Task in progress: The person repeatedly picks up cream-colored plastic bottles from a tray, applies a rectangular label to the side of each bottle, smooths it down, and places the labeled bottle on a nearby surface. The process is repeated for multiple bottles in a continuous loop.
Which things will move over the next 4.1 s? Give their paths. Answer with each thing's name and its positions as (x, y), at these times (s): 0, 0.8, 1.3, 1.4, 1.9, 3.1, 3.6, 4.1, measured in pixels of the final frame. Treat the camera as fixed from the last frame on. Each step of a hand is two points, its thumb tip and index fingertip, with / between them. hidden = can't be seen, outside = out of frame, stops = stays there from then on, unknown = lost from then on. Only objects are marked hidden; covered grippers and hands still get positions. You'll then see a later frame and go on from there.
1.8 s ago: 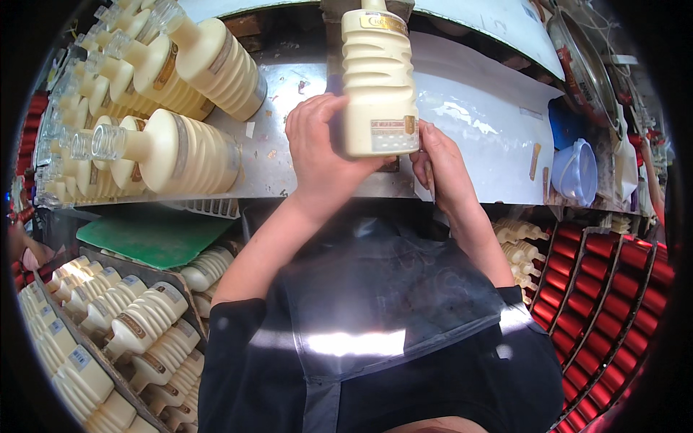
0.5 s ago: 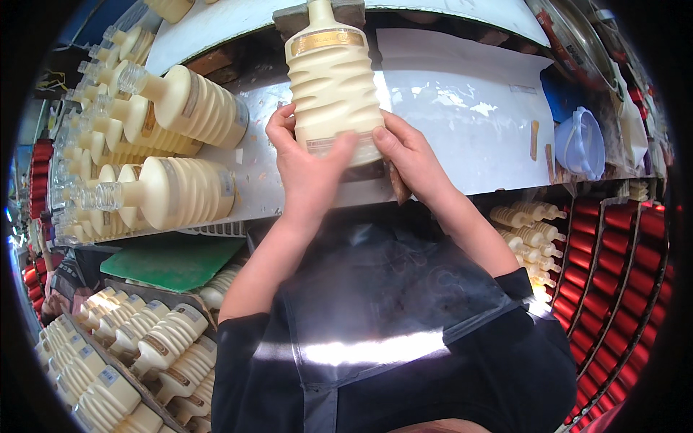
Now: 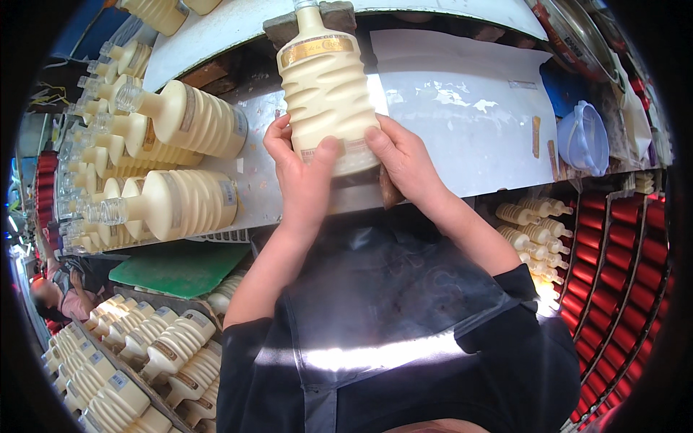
cream ribbed bottle: (327, 100) (330, 99) (334, 100) (332, 103) (301, 110) outside outside outside
brown flat scraper: (388, 188) (363, 165) (323, 183) (328, 185) (442, 105) (505, 296) hidden hidden
left hand: (333, 139)/(288, 117) (310, 132)/(279, 107) (278, 39)/(302, 34) (273, 32)/(297, 27) (249, 38)/(249, 26) unknown
right hand: (367, 129)/(358, 120) (375, 150)/(360, 131) (352, 198)/(335, 193) (359, 188)/(349, 179) (454, 97)/(445, 79) (514, 289)/(515, 292) (531, 222)/(541, 224) (523, 215)/(516, 219)

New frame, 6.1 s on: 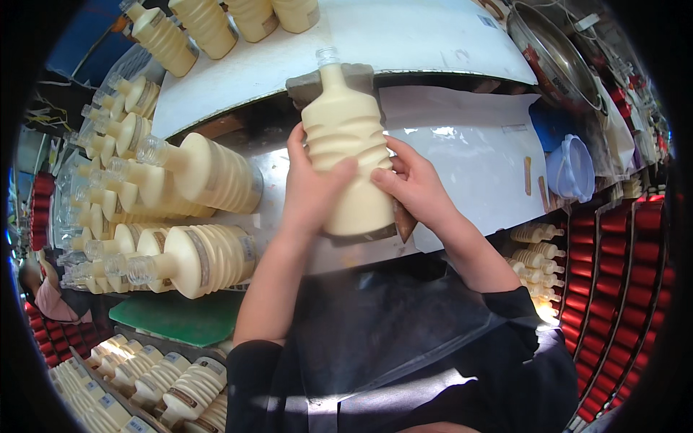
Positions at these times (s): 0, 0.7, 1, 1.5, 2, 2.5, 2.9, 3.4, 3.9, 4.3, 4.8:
cream ribbed bottle: (349, 160) (314, 161) (313, 162) (319, 158) (324, 155) (339, 158) (353, 162) (359, 169) (355, 171) stops
brown flat scraper: (404, 220) (493, 186) (482, 190) (489, 224) (501, 246) (507, 238) (415, 149) (413, 153) (407, 156) (410, 141) (400, 158)
translucent label strip: (514, 128) (514, 128) (499, 132) (476, 163) (494, 202) (509, 207) (345, 96) (350, 111) (345, 113) stops
left hand: (351, 160)/(309, 126) (331, 184)/(289, 143) (330, 186)/(286, 143) (336, 181)/(292, 141) (336, 177)/(293, 139) (328, 167)/(307, 137) (326, 159)/(294, 116) (318, 116)/(313, 108) (314, 114)/(310, 110) stops
right hand: (373, 173)/(376, 139) (500, 154)/(506, 138) (495, 162)/(486, 146) (495, 200)/(491, 170) (508, 216)/(510, 224) (510, 205)/(508, 210) (380, 92)/(374, 101) (383, 99)/(382, 106) (377, 105)/(379, 113) (382, 96)/(381, 102) (366, 105)/(370, 104)

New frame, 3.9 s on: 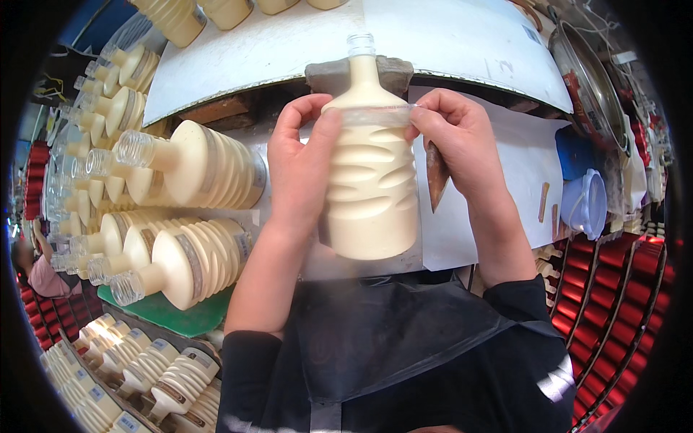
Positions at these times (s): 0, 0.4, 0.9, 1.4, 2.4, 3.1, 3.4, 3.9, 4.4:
brown flat scraper: (435, 174) (438, 155) (425, 173) (426, 167) (445, 166) (434, 179) (422, 183) (420, 183) (443, 166)
left hand: (335, 111)/(330, 103) (328, 109)/(328, 102) (331, 112)/(326, 99) (326, 113)/(329, 100) (376, 167)/(337, 115) (354, 167)/(321, 112) (323, 113)/(324, 101) (332, 109)/(328, 103) (311, 102)/(340, 98)
right hand: (411, 111)/(411, 119) (415, 99)/(412, 104) (397, 107)/(399, 104) (403, 110)/(399, 105) (426, 103)/(400, 105) (417, 122)/(391, 100) (395, 107)/(385, 103) (393, 109)/(386, 105) (428, 98)/(406, 104)

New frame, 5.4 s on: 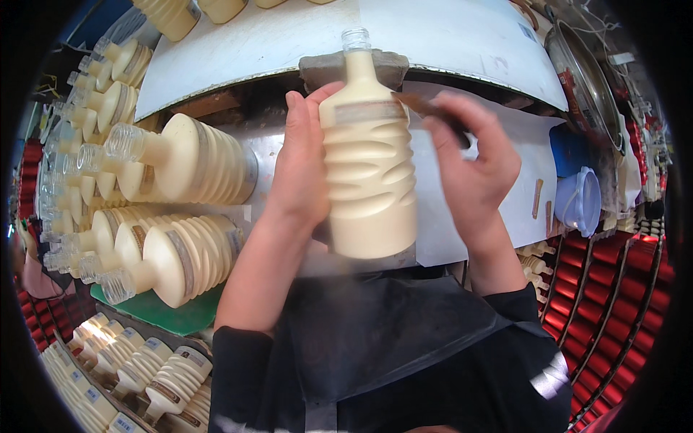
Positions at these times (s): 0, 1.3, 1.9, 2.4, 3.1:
cream ribbed bottle: (368, 171) (367, 169) (364, 190) (361, 183) (350, 170)
brown flat scraper: (428, 111) (420, 97) (334, 82) (349, 96) (489, 57)
translucent label strip: (369, 111) (362, 114) hidden hidden (340, 117)
left hand: (283, 89)/(347, 85) (319, 100)/(339, 89) (284, 94)/(340, 84) (311, 101)/(337, 89) (299, 115)/(322, 97)
right hand: (423, 125)/(428, 101) (424, 96)/(431, 71) (353, 104)/(353, 71) (368, 106)/(368, 78) (500, 64)/(497, 45)

